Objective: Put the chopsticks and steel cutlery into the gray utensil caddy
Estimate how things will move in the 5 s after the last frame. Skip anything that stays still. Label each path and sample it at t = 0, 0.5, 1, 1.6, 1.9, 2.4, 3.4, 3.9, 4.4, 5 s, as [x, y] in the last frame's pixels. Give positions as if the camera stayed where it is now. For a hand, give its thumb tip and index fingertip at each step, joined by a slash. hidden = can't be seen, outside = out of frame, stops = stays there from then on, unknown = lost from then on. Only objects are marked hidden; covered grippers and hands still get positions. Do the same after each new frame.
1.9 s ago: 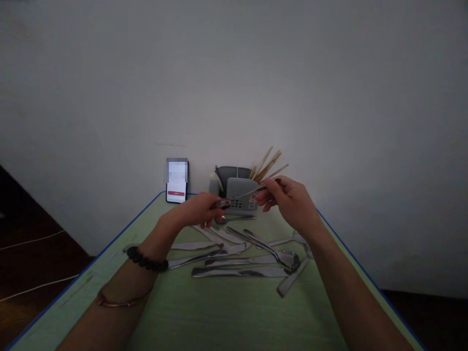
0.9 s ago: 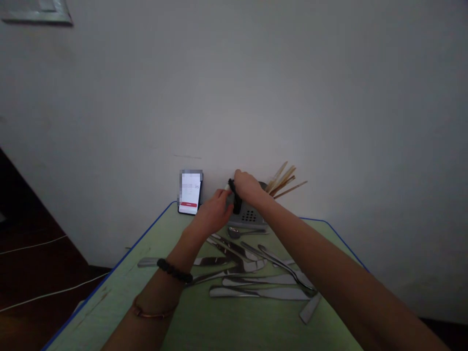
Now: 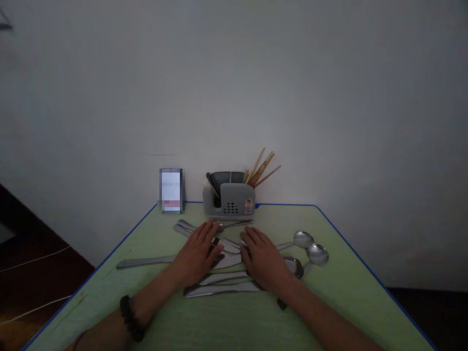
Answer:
steel teaspoon: [233, 224] [233, 224] [243, 224] [245, 222] [245, 224] [244, 224] [244, 225] [237, 232] [242, 240] [242, 238]
large flat-tipped steel spoon: [287, 261] [269, 251] [271, 266] [268, 251] [268, 250] [271, 256] [271, 254] [262, 250] stops
steel table knife: [230, 289] [230, 289] [212, 298] [213, 299] [214, 298] [211, 293] [213, 299] stops
steel table knife: [230, 276] [230, 276] [230, 266] stops
left hand: [220, 245]/[220, 221] [222, 248]/[223, 227] [228, 267]/[233, 237] [228, 286]/[233, 238] [228, 282]/[235, 238] [228, 279]/[236, 243] [227, 263]/[235, 238] [226, 259]/[232, 238] [222, 252]/[233, 252] [221, 245]/[226, 238]
right hand: [242, 247]/[239, 234] [301, 287]/[271, 246] [258, 263]/[255, 253] [266, 275]/[257, 253] [261, 271]/[260, 253] [263, 260]/[262, 253] [261, 244]/[258, 242] [258, 240]/[253, 228] [258, 237]/[251, 230] [254, 239]/[257, 238]

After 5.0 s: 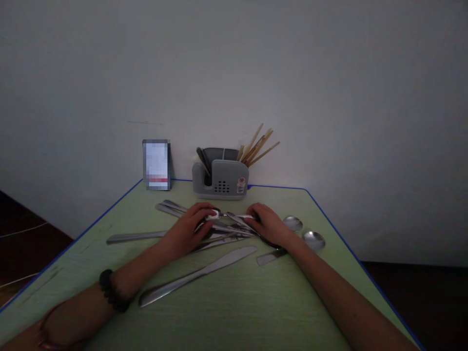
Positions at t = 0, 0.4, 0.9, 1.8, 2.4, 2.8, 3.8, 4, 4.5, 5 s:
round steel soup spoon: [285, 252] [285, 252] [285, 252] [290, 254] [264, 223] [234, 200] [232, 199] [224, 178] [198, 149] [198, 151]
left hand: [212, 222]/[217, 216] [214, 228]/[220, 219] [213, 229]/[220, 220] [213, 230]/[220, 220] [210, 222]/[217, 217] [202, 214]/[211, 211] [201, 213]/[212, 210] [206, 211]/[214, 206] [207, 219]/[215, 215] [207, 219]/[215, 215]
right hand: [246, 218]/[248, 217] [252, 216]/[254, 220] [260, 227]/[253, 223] [268, 272]/[257, 263] [259, 192]/[255, 193] [253, 183]/[250, 189] [248, 180]/[251, 192] [240, 153]/[241, 164] [189, 132]/[197, 136] [201, 143]/[204, 137]

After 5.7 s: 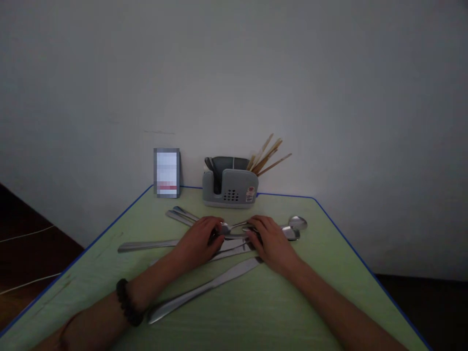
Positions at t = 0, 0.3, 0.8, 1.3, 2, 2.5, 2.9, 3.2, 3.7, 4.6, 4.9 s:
long oval steel spoon: [245, 236] [245, 236] [245, 236] [245, 236] [253, 248] [260, 254] [264, 255] [265, 255] [258, 253] [225, 198] [233, 189]
round steel soup spoon: [284, 229] [284, 229] [284, 229] [284, 229] [284, 229] [284, 229] [284, 229] [278, 242] [282, 238] stops
large flat-tipped steel spoon: [281, 232] [281, 232] [281, 232] [281, 241] [288, 249] [290, 258] [276, 314] stops
left hand: [221, 236]/[222, 232] [221, 236]/[224, 227] [226, 242]/[232, 237] [224, 240]/[229, 238] [224, 241]/[225, 241] [225, 242]/[224, 242] [225, 241]/[223, 243] [225, 241]/[224, 243] [225, 238]/[225, 243] [220, 243]/[225, 215] [218, 229]/[224, 217]
right hand: [249, 232]/[247, 224] [258, 227]/[254, 220] [255, 236]/[250, 233] [252, 235]/[248, 235] [248, 238]/[254, 239] [266, 223]/[274, 237] [276, 227]/[268, 229] [286, 245]/[279, 240] [264, 261]/[264, 254] [225, 198]/[230, 198] [226, 190]/[230, 190]

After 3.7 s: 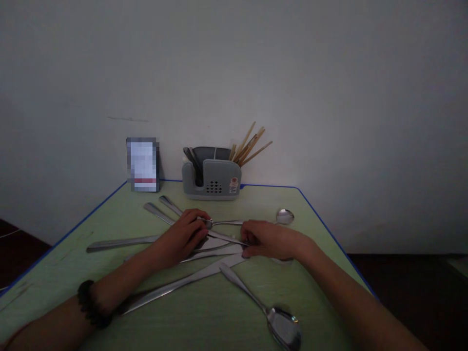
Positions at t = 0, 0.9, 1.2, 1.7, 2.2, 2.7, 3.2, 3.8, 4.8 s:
long oval steel spoon: [238, 242] [201, 188] [213, 179] [217, 181] [180, 126] [193, 147] [195, 154] stops
round steel soup spoon: [273, 224] [273, 224] [273, 224] [273, 224] [273, 224] [273, 224] [273, 224] [273, 224] [271, 242]
left hand: [206, 230]/[207, 234] [199, 235]/[204, 206] [196, 221]/[205, 209] [194, 213]/[193, 220] [193, 212]/[195, 215] [197, 216]/[198, 218] [198, 216]/[199, 220] [198, 219]/[202, 220] [204, 228]/[207, 218]
right hand: [245, 249]/[246, 243] [194, 187]/[203, 187] [197, 178]/[204, 179] [207, 160]/[218, 179] [173, 99]/[182, 115] [188, 138]/[194, 138] [190, 149]/[195, 143] [214, 186]/[211, 186] [247, 226]/[250, 228]

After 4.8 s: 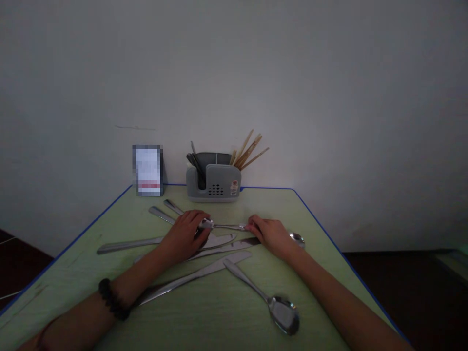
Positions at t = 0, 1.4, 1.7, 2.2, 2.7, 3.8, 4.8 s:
round steel soup spoon: [270, 240] [211, 210] [217, 203] [217, 207] [219, 163] [198, 213] [193, 168]
left hand: [208, 228]/[210, 219] [178, 195]/[187, 198] [191, 203]/[196, 202] [198, 210]/[202, 202] [197, 172]/[194, 184] [207, 196]/[209, 198] [169, 145]/[154, 148]
right hand: [247, 225]/[250, 227] [233, 209]/[238, 218] [241, 203]/[244, 207] [237, 210]/[237, 210] [249, 131]/[239, 142] [212, 181]/[212, 183] [219, 200]/[222, 204]

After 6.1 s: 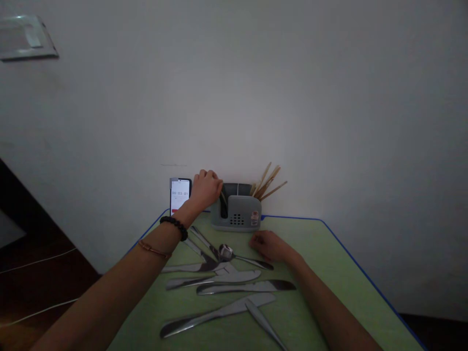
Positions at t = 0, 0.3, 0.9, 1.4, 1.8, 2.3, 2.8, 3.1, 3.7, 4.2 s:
steel teaspoon: [244, 258] [244, 258] [241, 260] [239, 248] [239, 251] [243, 253] [244, 253] [245, 251] [241, 251] [241, 251]
large flat-tipped steel spoon: [276, 338] [276, 338] [276, 338] [276, 338] [276, 338] [276, 338] [278, 309] [282, 294] [243, 254] [242, 253]
steel table knife: [220, 312] [220, 312] [220, 312] [220, 312] [220, 312] [220, 312] [220, 312] [212, 316] [205, 319] [205, 319]
steel table knife: [246, 287] [246, 287] [246, 287] [246, 287] [246, 287] [246, 287] [246, 287] [231, 290] stops
left hand: [223, 183]/[221, 184] [219, 193]/[222, 188] [229, 250]/[234, 245] [229, 249]/[232, 240] [230, 253]/[231, 242] [229, 251]/[231, 250] [230, 254]/[233, 240] [231, 254]/[234, 246] [235, 256]/[238, 256] [232, 249]/[233, 252]
right hand: [252, 242]/[253, 249] [252, 243]/[254, 249] [248, 263]/[249, 259] [246, 249]/[251, 253] [249, 250]/[250, 251] [261, 272]/[262, 261] [263, 301]/[265, 296] [266, 288]/[264, 285] [255, 235]/[255, 240] [247, 243]/[244, 247]

